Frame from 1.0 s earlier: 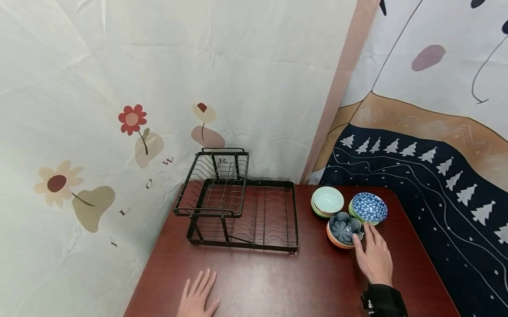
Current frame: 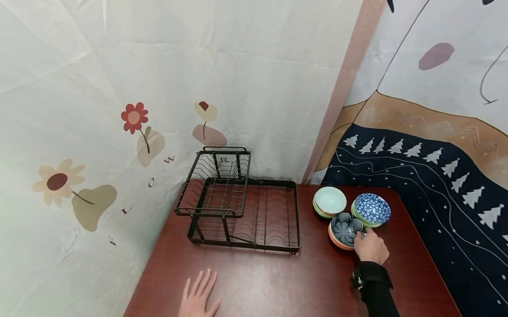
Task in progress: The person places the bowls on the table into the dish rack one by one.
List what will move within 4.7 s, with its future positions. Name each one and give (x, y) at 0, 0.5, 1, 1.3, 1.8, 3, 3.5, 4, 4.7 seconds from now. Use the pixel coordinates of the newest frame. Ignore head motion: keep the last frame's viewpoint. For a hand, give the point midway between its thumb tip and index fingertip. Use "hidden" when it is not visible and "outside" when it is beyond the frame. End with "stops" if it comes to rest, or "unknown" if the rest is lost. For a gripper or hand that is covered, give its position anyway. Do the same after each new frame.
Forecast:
blue flower-patterned bowl: (346, 229) (347, 229) (352, 227) (356, 226) (337, 224) (277, 235) (272, 241) (272, 235) (266, 224)
left hand: (221, 289) (220, 289) (220, 289) (220, 289) (226, 284) (254, 248) (267, 240) (261, 232) (255, 218)
right hand: (368, 233) (371, 229) (376, 227) (380, 227) (359, 224) (292, 227) (285, 232) (302, 229) (365, 259)

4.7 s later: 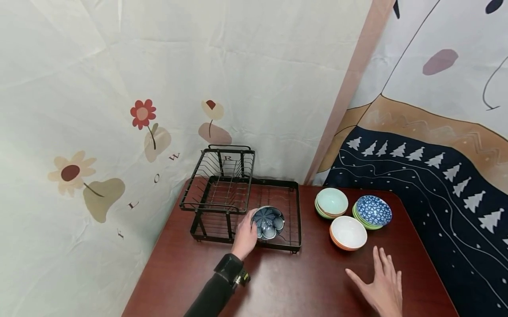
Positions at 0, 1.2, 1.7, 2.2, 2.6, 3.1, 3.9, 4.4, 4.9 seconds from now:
blue flower-patterned bowl: (268, 223) (272, 199) (262, 189) (258, 183) (257, 179) (259, 184) stops
left hand: (258, 216) (265, 194) (248, 180) (244, 180) (241, 179) (247, 179) (243, 178) (249, 182) (255, 184)

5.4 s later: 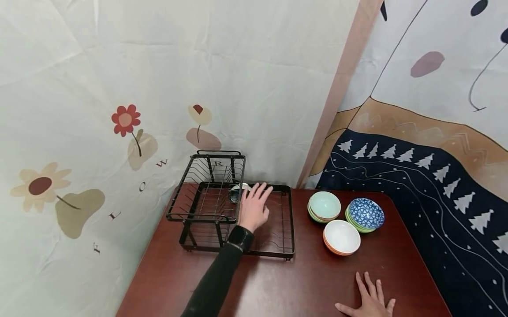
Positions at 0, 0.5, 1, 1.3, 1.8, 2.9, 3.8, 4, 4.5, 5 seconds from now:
white bowl: (342, 236) (342, 236) (342, 236) (342, 236) (342, 236) (342, 236) (346, 236) (350, 232) (336, 231) (290, 234)
left hand: (269, 198) (275, 243) (248, 273) (231, 279) (227, 285) (228, 284) unknown

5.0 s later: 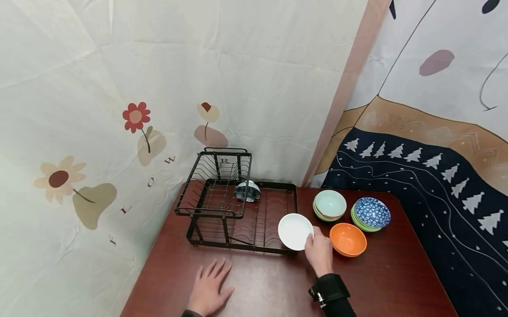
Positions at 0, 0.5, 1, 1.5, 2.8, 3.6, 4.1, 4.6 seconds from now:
white bowl: (295, 232) (283, 235) (277, 238) (275, 235) (266, 204) (258, 195) (254, 198) (251, 197)
left hand: (234, 280) (255, 254) (271, 236) (264, 232) (265, 203) (255, 191) (245, 188) (235, 188)
right hand: (314, 233) (301, 235) (295, 235) (298, 233) (361, 284) (361, 285) unknown

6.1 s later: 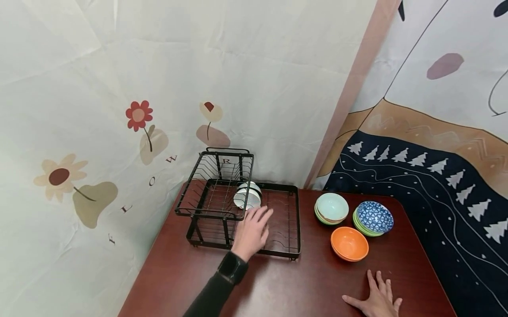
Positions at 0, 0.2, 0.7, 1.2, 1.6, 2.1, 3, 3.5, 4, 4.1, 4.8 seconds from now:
orange bowl: (349, 243) (349, 243) (349, 243) (349, 243) (349, 243) (349, 243) (351, 246) (356, 247) (358, 243) (353, 242) (309, 237)
left hand: (270, 220) (267, 243) (233, 264) (230, 277) stops
right hand: (361, 289) (361, 290) (361, 290) (361, 289) (365, 285) (373, 253) (376, 255) (381, 254) (380, 252) (375, 248) (329, 237)

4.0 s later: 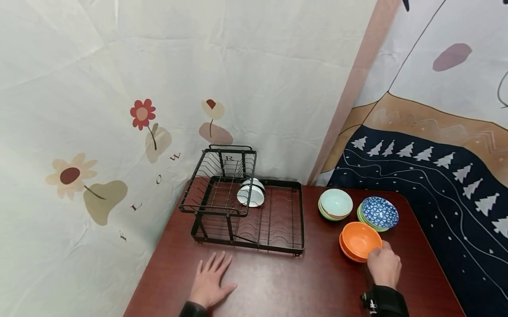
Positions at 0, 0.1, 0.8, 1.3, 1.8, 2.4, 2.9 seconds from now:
orange bowl: (362, 240) (357, 238) (312, 233) (311, 234) (302, 236) (293, 237) (280, 226)
left hand: (235, 273) (235, 273) (235, 273) (246, 266) (283, 232) (283, 235) (269, 220)
right hand: (385, 248) (380, 244) (332, 233) (330, 234) (320, 234) (317, 232) (376, 266)

